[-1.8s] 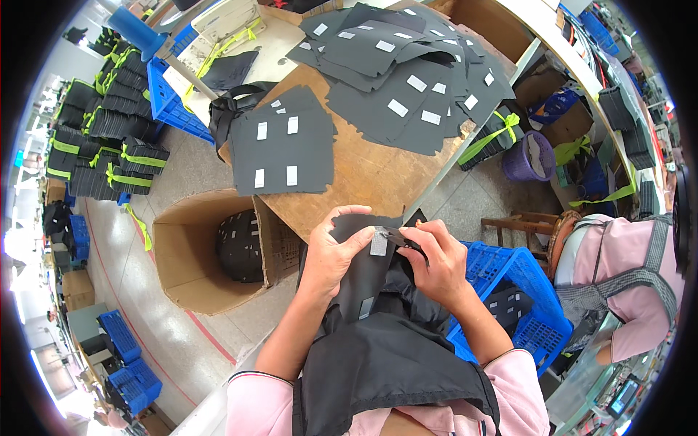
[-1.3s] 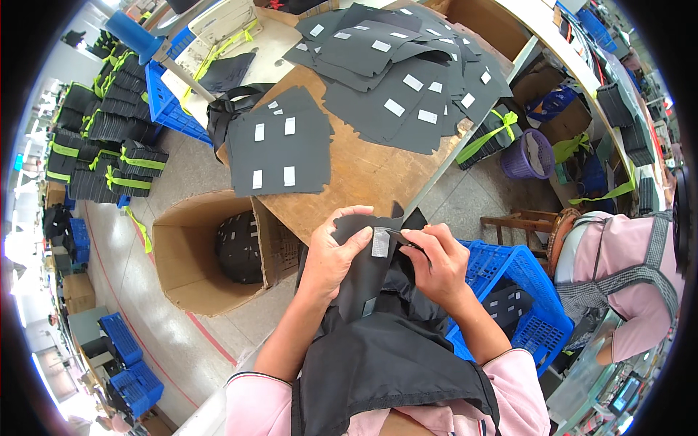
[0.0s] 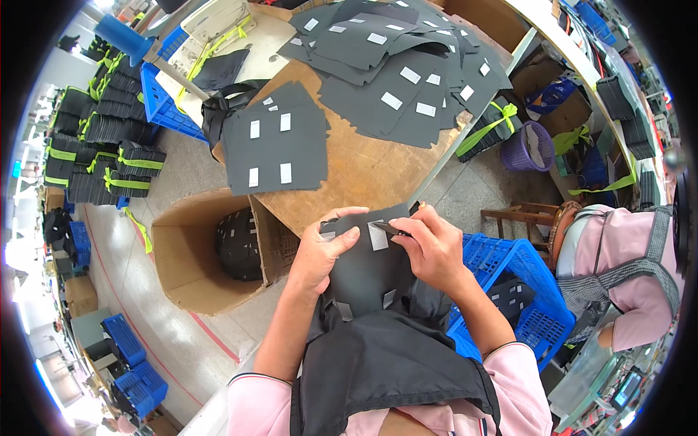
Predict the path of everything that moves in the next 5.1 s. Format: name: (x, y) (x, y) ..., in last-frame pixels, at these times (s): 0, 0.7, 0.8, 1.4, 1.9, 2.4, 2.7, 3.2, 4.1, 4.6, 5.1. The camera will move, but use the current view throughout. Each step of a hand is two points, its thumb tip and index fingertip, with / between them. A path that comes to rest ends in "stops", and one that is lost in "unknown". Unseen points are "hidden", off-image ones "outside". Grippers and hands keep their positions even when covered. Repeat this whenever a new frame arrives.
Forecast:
thread snips with orange cord: (393, 229) (430, 212) (425, 219) (400, 233) (394, 236) (413, 222) (404, 210) (387, 234) (406, 238) (407, 237) (421, 108)
dark gray fabric panel with white patches: (365, 259) (361, 210) (361, 230) (366, 253) (364, 254) (367, 255) (366, 253) (371, 251) (394, 265) (390, 259) (280, 155)
left hand: (363, 231)/(364, 210) (292, 223)/(270, 200) (322, 236)/(254, 192) (376, 240)/(372, 223) (377, 241)/(369, 224) (367, 238)/(366, 225) (363, 230)/(360, 220) (365, 226)/(353, 209) (379, 240)/(376, 208) (375, 238)/(371, 207) (240, 148)/(195, 134)
right hand: (399, 238)/(400, 224) (402, 223)/(397, 219) (402, 231)/(400, 219) (396, 243)/(404, 224) (390, 241)/(397, 228) (404, 232)/(408, 218) (390, 222)/(398, 204) (396, 243)/(398, 226) (419, 245)/(413, 228) (417, 247)/(413, 230) (407, 114)/(412, 106)

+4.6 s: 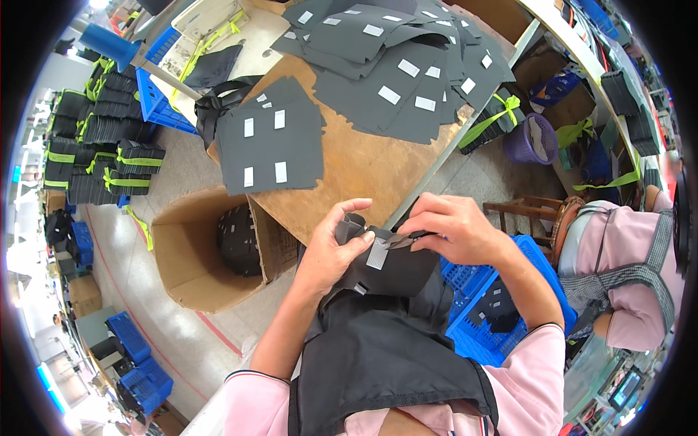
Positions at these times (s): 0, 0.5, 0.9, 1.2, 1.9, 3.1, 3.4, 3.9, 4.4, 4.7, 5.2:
thread snips with orange cord: (406, 239) (422, 101) (392, 56) (419, 102) (442, 145) (430, 247) (406, 255) (409, 255) (463, 222) (406, 256) (399, 260)
dark gray fabric panel with white patches: (387, 262) (276, 152) (274, 150) (268, 152) stops
stack of dark gray fabric panels: (361, 34) (361, 34) (361, 32) (371, 74) (385, 115) (383, 144) stops
dark gray fabric panel with white patches: hidden hidden hidden hidden hidden (370, 254) (377, 267) (377, 268) (388, 262) (349, 280) (349, 282)
left hand: (373, 238)/(369, 206) (236, 146)/(190, 135) (296, 166)/(275, 146) (288, 167)/(267, 147) (353, 87)/(337, 84) (371, 254)/(377, 242) (373, 266)/(378, 255) (377, 272)/(379, 259) (351, 277)/(351, 257) (362, 269)/(366, 248) (363, 275)/(366, 253)
right hand: (416, 248)/(412, 232) (407, 108)/(412, 99) (369, 53)/(388, 56) (403, 110)/(409, 109) (433, 141)/(439, 136) (419, 254)/(431, 233) (417, 267)/(409, 250) (421, 265)/(411, 254) (430, 245)/(440, 239) (405, 263)/(409, 244) (405, 265)/(402, 252)

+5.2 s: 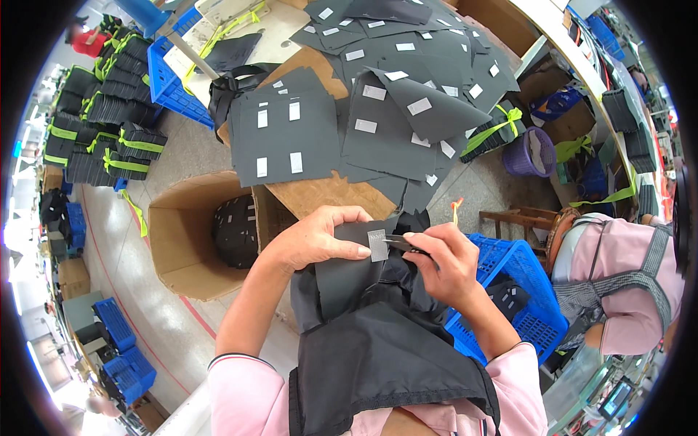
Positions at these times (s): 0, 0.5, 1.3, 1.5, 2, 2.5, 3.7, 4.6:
thread snips with orange cord: (406, 244) (414, 237) (423, 216) (392, 214) (397, 222) (396, 227) (416, 212) (391, 222)
dark gray fabric panel with white patches: (354, 264) (360, 225) (369, 239) (368, 239) (364, 242) (366, 245) (366, 250) (368, 233)
left hand: (370, 255)/(373, 236) (346, 237)/(346, 216) (360, 199)/(364, 200) (360, 201)/(365, 205) (358, 208)/(362, 212) (361, 215)/(365, 214) (371, 225)/(370, 218) (377, 226)/(372, 214)
right hand: (410, 250)/(410, 235) (408, 222)/(390, 224) (408, 216)/(417, 190) (393, 222)/(396, 204) (396, 230)/(402, 213) (394, 234)/(400, 216) (387, 220)/(394, 212) (393, 230)/(398, 212)

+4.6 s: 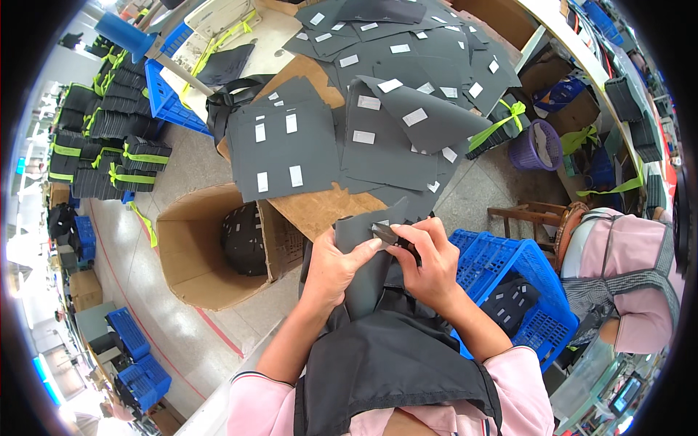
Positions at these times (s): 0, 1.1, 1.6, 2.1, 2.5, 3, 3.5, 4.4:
thread snips with orange cord: (393, 235) (460, 153) (467, 172) (407, 226) (408, 238) (411, 243) (408, 246) (422, 225)
dark gray fabric panel with white patches: (366, 253) (273, 152) (280, 144) stops
dark gray fabric panel with white patches: (424, 119) (424, 119) (412, 128) (369, 234) (367, 252) (368, 260) (366, 261) (367, 274)
left hand: (378, 241)/(373, 228) (257, 141)/(207, 124) (352, 181)/(373, 141) (356, 226)/(361, 210) (361, 228)/(365, 216) (367, 244)/(376, 219) (367, 242)/(377, 217) (380, 252)/(369, 235)
right hand: (395, 243)/(399, 227) (458, 164)/(467, 129) (464, 165)/(467, 158) (401, 225)/(387, 191) (402, 251)/(409, 224) (411, 251)/(413, 236) (412, 255)/(415, 241) (408, 247)/(413, 245)

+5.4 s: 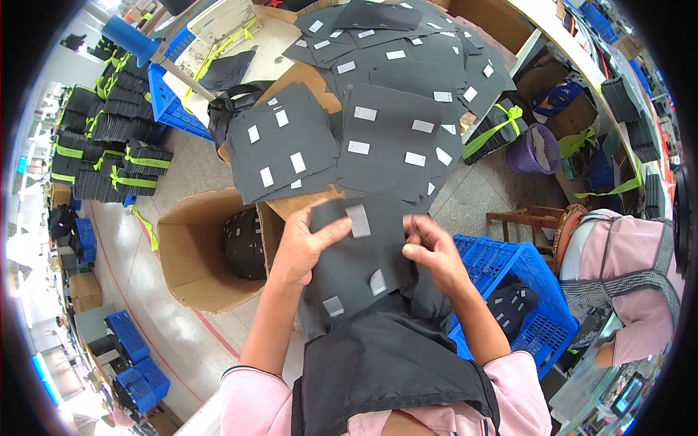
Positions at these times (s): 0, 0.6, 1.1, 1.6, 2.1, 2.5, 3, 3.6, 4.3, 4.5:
thread snips with orange cord: (413, 232) (420, 198) (401, 227) (419, 218) (413, 240) (409, 238) (411, 243) (417, 233) (430, 110) (430, 115)
dark gray fabric panel with white patches: (358, 256) (412, 251) (369, 255) (380, 244) (387, 241) (387, 243) (389, 247) (355, 213) (274, 139) (267, 136)
left hand: (350, 223)/(348, 207) (386, 239)/(381, 173) (372, 244)/(372, 233) (366, 239)/(366, 223) (370, 238)/(368, 232) (374, 241)/(374, 238) (377, 242)/(377, 238) (329, 220)/(325, 197) (286, 168)/(268, 140) (293, 162)/(266, 134)
right hand: (398, 251)/(397, 222) (399, 215)/(407, 216) (402, 239)/(407, 221) (409, 226)/(410, 215) (409, 248)/(417, 227) (408, 248)/(413, 232) (410, 251)/(414, 236) (392, 240)/(393, 226) (427, 115)/(438, 108) (425, 120)/(437, 114)

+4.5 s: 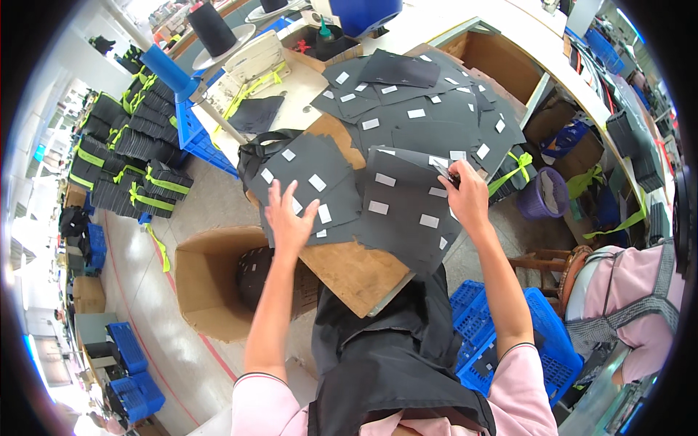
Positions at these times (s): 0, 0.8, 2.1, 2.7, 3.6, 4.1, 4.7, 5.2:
thread snips with orange cord: (448, 174) (453, 281) (422, 291) (424, 297) (444, 290) (423, 299) (433, 291) (439, 273)
dark gray fabric panel with white patches: (407, 196) (409, 283) (393, 302) (392, 304) (401, 312) (403, 312) (402, 310) (374, 271)
left hand: (321, 210)/(297, 181) (400, 271)/(402, 264) (394, 289)/(398, 271) (394, 295)/(398, 277) (388, 288)/(391, 280) (392, 293)/(393, 291) (392, 296)/(391, 294) (338, 268)/(350, 257)
right hand: (443, 179)/(454, 174) (450, 271)/(456, 266) (423, 300)/(427, 284) (426, 307)/(429, 293) (428, 302)/(429, 289) (426, 308)/(429, 292) (426, 301)/(427, 290) (424, 270)/(416, 253)

